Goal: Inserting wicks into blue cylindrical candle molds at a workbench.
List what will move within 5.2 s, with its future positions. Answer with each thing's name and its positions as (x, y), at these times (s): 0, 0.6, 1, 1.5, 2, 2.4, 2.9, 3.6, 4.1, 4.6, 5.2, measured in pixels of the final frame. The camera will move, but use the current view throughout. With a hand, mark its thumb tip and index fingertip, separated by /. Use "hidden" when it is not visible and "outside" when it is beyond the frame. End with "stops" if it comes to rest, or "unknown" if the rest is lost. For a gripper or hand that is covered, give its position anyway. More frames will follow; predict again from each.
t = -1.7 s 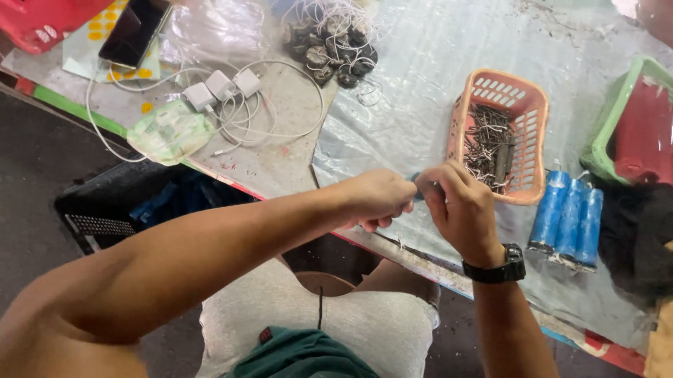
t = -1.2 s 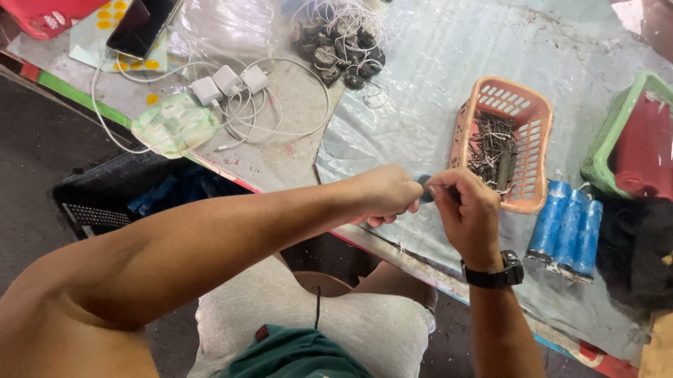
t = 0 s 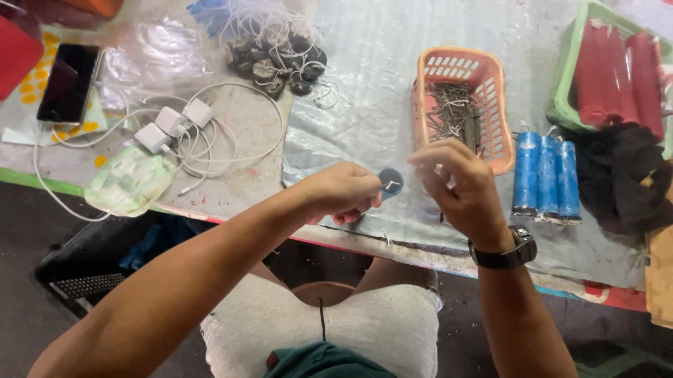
blue cylindrical candle mold: (387, 185) (379, 187) (375, 185) (394, 178) (401, 171) (403, 166) (399, 168) (386, 194) (391, 206) (381, 206) (377, 208)
thin metal pin: hidden hidden hidden hidden hidden (402, 164) (393, 164) (380, 189) (385, 199) (374, 202) (388, 215)
left hand: (380, 193)/(375, 205) (373, 196)/(370, 210) (368, 196)/(367, 210) (388, 186)/(390, 196) (394, 176)/(397, 190) (394, 170)/(400, 187) (385, 170)/(391, 187) (366, 191)/(371, 216) (367, 198)/(360, 222) (356, 198)/(357, 228) (376, 225)/(375, 248)
right hand: (415, 168)/(409, 158) (383, 183)/(384, 185) (380, 181)/(378, 181) (404, 170)/(400, 170) (415, 162)/(412, 161) (416, 152)/(413, 157) (389, 182)/(390, 156) (364, 207)/(374, 187) (370, 221)/(375, 188) (364, 219)/(368, 193) (390, 225)/(375, 192)

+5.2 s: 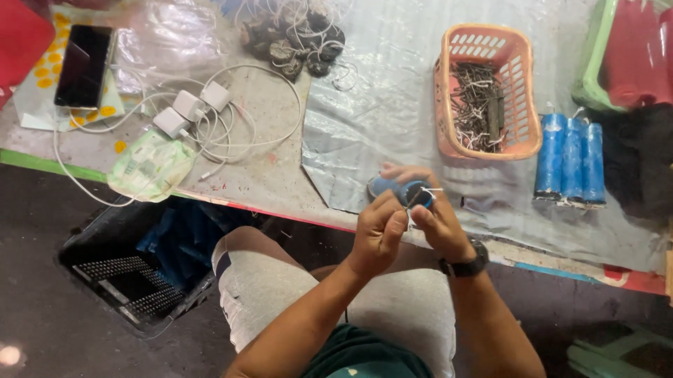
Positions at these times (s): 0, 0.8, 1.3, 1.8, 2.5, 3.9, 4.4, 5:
blue cylindrical candle mold: (402, 192) (407, 181) (408, 174) (399, 175) (388, 176) (400, 187) (359, 176) (380, 175)
thin metal pin: (413, 198) (406, 181) (410, 172) (407, 169) (398, 184) (408, 200) (362, 179) (369, 196)
left hand: (401, 209)/(399, 232) (415, 210)/(403, 209) (415, 199)/(408, 200) (415, 209)/(397, 148) (410, 198)/(403, 149) (419, 212)/(414, 165) (371, 202)/(365, 143) (373, 172)/(355, 166)
right hand: (417, 209)/(398, 175) (400, 184)/(386, 166) (401, 177)/(392, 165) (400, 176)/(398, 136) (400, 159)/(401, 161) (417, 176)/(421, 186) (359, 196)/(371, 151) (376, 196)/(363, 189)

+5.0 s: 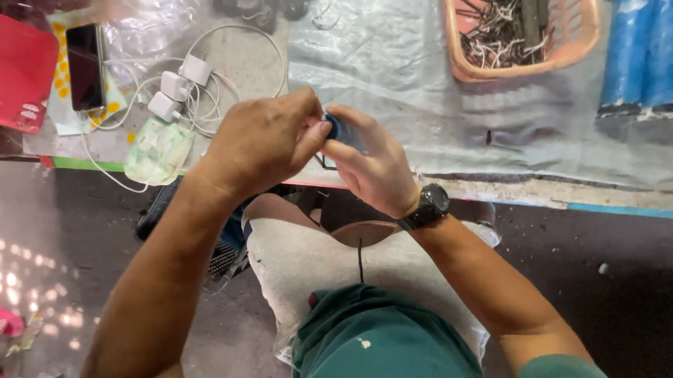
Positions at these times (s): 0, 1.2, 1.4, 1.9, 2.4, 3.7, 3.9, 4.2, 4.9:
blue cylindrical candle mold: (332, 127) (332, 124) (331, 120) (331, 134) (338, 130) (340, 108) (335, 108) (335, 114) (356, 103)
thin metal pin: (323, 153) (331, 140) (326, 143) (328, 161) (335, 152) (331, 137) (331, 137) (340, 133) (358, 123)
left hand: (328, 124)/(311, 120) (315, 106)/(312, 105) (307, 105)/(304, 104) (316, 123)/(299, 131) (319, 126)/(312, 142) (312, 106)/(310, 110) (309, 106)/(306, 114) (320, 128)/(303, 124) (335, 142)/(326, 132)
right hand: (332, 152)/(313, 146) (331, 158)/(324, 136) (325, 157)/(312, 130) (314, 143)/(316, 127) (317, 145)/(323, 137) (329, 147)/(322, 123) (329, 143)/(317, 118) (332, 150)/(320, 122) (360, 134)/(357, 117)

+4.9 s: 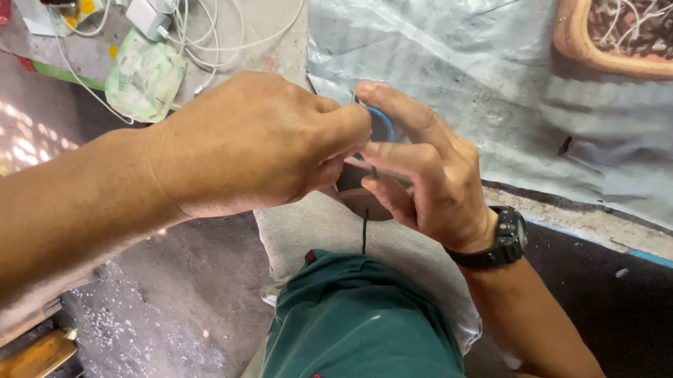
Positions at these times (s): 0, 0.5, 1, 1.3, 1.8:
blue cylindrical candle mold: (374, 126) (414, 135) (389, 158) (383, 158) (429, 196)
thin metal pin: (370, 160) (415, 143) (407, 185) (464, 188) (635, 215)
left hand: (340, 155)/(329, 140) (413, 199)/(378, 174) (379, 213)/(358, 217) (341, 256)/(338, 228) (301, 234)/(267, 173)
right hand: (369, 177)/(370, 148) (401, 163)/(440, 94) (377, 194)/(405, 146) (401, 180)/(427, 148) (572, 221)/(571, 140)

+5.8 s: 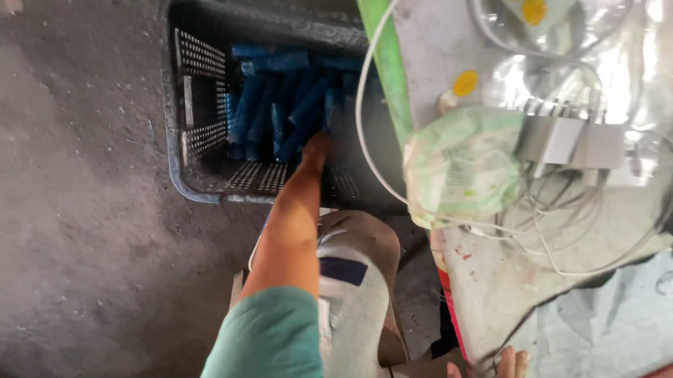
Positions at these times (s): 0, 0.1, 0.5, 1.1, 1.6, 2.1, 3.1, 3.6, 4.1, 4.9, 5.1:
blue cylindrical candle mold: hidden hidden (327, 297) outside outside outside outside stops
left hand: (326, 136)/(324, 137) (343, 149)/(340, 153) (309, 345)/(321, 308) outside outside outside outside outside unknown

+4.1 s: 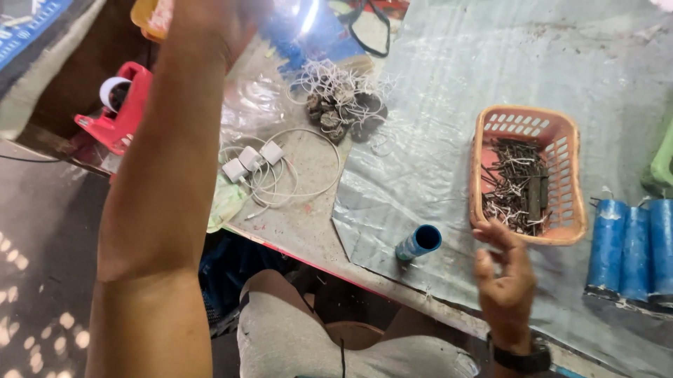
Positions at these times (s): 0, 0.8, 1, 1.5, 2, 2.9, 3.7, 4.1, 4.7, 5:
black round mold base with white wick: (318, 116) (424, 238) (426, 247) (418, 246) (426, 131) (471, 165) (490, 206) (426, 199) (409, 222) (419, 227)
right hand: (479, 251)/(487, 222) (423, 227)/(436, 233) (420, 237)/(447, 247) (443, 272)/(442, 247) (457, 237)/(456, 236) (445, 237)/(442, 238) (469, 253)/(471, 258) (421, 237)/(422, 230) (431, 240)/(439, 227) (420, 239)/(428, 236)

